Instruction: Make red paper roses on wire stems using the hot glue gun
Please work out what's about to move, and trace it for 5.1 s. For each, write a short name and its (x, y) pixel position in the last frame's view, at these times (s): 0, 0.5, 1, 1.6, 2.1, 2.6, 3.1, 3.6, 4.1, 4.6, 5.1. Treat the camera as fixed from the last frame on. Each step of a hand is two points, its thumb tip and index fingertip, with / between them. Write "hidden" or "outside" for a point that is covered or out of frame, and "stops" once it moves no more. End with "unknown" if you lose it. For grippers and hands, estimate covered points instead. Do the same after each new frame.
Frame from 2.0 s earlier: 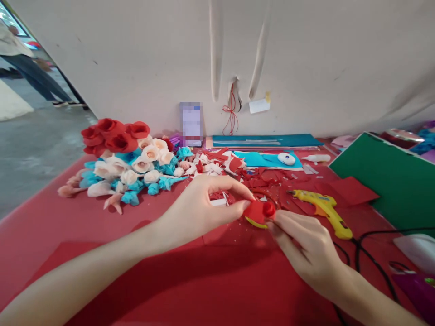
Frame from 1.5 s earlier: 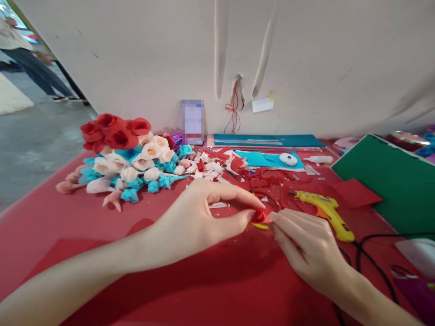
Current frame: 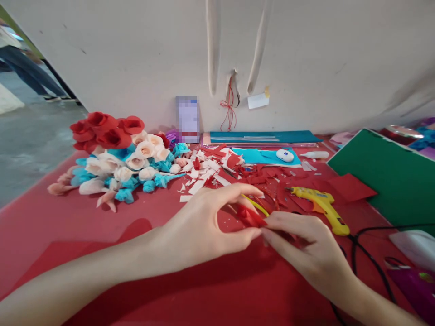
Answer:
red paper rose on a wire stem: (251, 218) (267, 223) (265, 227) (259, 230) (257, 258) (267, 258) (266, 253) (262, 243) (262, 244) (253, 237) (245, 227)
yellow hot glue gun: (322, 202) (322, 202) (322, 202) (322, 202) (322, 202) (322, 202) (322, 202) (322, 202) (322, 202) (327, 202) (327, 195)
left hand: (256, 227)/(265, 196) (259, 235)/(273, 232) (261, 239)/(268, 239) (257, 250)/(263, 237) (259, 254)/(274, 254) (257, 261)/(264, 266) (259, 256)/(263, 260) (254, 245)/(257, 251) (252, 245)/(256, 250) (244, 241)/(250, 241) (239, 230)/(242, 233)
right hand: (262, 229)/(265, 244) (269, 228)/(268, 244) (264, 238)/(260, 249) (261, 246)/(265, 262) (266, 262)/(273, 276) (269, 267)/(271, 276) (269, 259)/(272, 273) (279, 246)/(265, 249) (272, 245)/(263, 252) (321, 201)/(321, 186) (326, 203)/(329, 198)

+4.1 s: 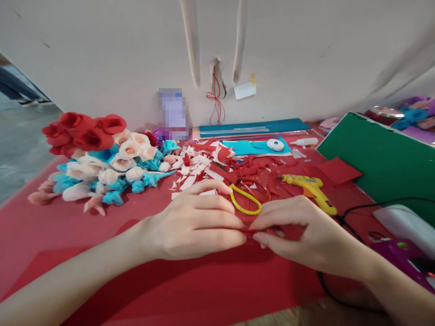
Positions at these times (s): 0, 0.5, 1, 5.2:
red paper rose on a wire stem: (247, 232) (240, 226) (233, 218) (231, 216)
yellow hot glue gun: (311, 187) (313, 186) (315, 180) (312, 194)
left hand: (236, 233)/(241, 238) (232, 231)/(237, 230) (227, 221)/(230, 223) (229, 219)/(228, 222)
right hand: (257, 232)/(250, 239) (309, 186)/(309, 171) (315, 187)/(318, 182) (297, 213)/(332, 224)

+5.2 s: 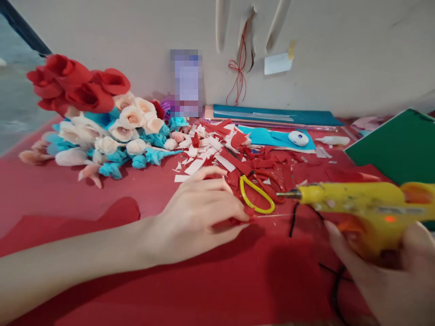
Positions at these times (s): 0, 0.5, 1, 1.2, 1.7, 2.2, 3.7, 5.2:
red paper rose on a wire stem: (247, 216) (237, 212) (257, 242) (261, 247) (260, 246) (266, 243) (256, 238) (242, 246)
yellow hot glue gun: (370, 210) (360, 204) (350, 198) stops
left hand: (245, 221)/(243, 224) (243, 215)/(239, 215) (249, 246)/(250, 253) (248, 252)/(253, 258) (243, 251)/(254, 259) (247, 248)/(254, 264) (261, 259)/(265, 248) (262, 270)/(262, 258)

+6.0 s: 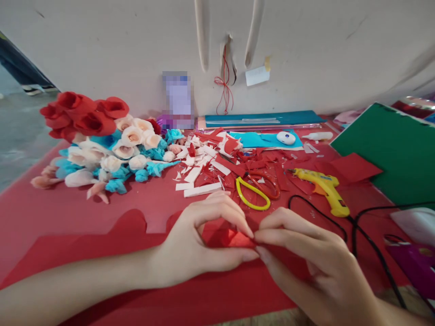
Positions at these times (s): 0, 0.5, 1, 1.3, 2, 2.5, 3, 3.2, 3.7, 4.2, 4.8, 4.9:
red paper rose on a wire stem: (235, 238) (236, 233) (236, 231) (234, 230) (232, 230) (230, 219) (234, 216) (233, 220) (232, 214) (240, 229) (240, 231) (239, 235)
left hand: (253, 255)/(252, 242) (249, 244)/(254, 238) (252, 243)/(256, 235) (249, 240)/(257, 235) (251, 240)/(253, 240) (245, 226)/(246, 224) (247, 221)/(245, 220) (248, 226)/(247, 224) (244, 219)/(240, 219) (242, 230)/(247, 226) (244, 231)/(249, 228) (244, 234)/(251, 231)
right hand: (266, 249)/(254, 252) (266, 243)/(257, 249) (268, 242)/(258, 246) (269, 238)/(260, 241) (266, 241)/(260, 245) (291, 171)/(295, 179) (264, 222)/(258, 222) (265, 228)/(258, 227) (291, 183)/(293, 189) (257, 234)/(250, 225) (288, 182)/(290, 189) (283, 194)/(279, 194)

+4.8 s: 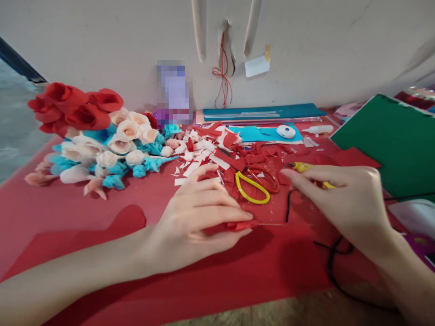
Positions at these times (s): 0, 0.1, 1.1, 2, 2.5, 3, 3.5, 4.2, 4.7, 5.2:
red paper rose on a wire stem: (240, 225) (239, 228) (236, 240) (243, 241) (242, 236) (241, 235) (242, 235) (240, 234) (239, 226) (235, 211)
left hand: (244, 224)/(249, 221) (244, 227)/(251, 224) (250, 243)/(252, 243) (249, 245)/(258, 241) (251, 242)/(258, 237) (252, 242)/(256, 237) (255, 242)/(257, 237) (253, 241)/(258, 239) (251, 232)/(253, 230) (245, 218)/(247, 214)
right hand: (289, 175)/(291, 182) (284, 187)/(280, 187) (274, 242)/(265, 246) (287, 193)/(279, 203) (277, 194)/(276, 195) (279, 193)/(281, 211) (278, 208)/(283, 215) (269, 210)/(273, 205) (265, 179)/(280, 196) (270, 198)/(254, 186)

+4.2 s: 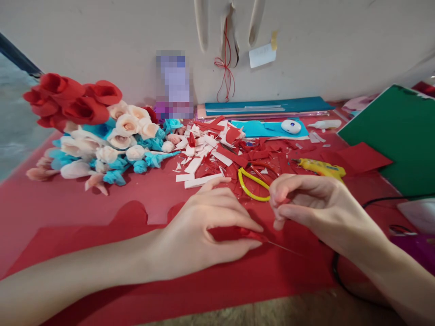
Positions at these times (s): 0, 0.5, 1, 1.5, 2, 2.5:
red paper rose on a wire stem: (245, 234) (243, 225) (239, 209) (242, 212) (240, 215) (235, 211)
left hand: (258, 241)/(264, 239) (255, 231)/(258, 229) (250, 217)/(252, 212) (252, 222)/(253, 215) (248, 219)/(251, 218) (248, 214)/(250, 213)
right hand: (276, 209)/(281, 204) (271, 176)/(286, 194) (276, 196)/(259, 184) (262, 218)/(258, 224) (260, 220)/(258, 222) (330, 175)/(333, 169)

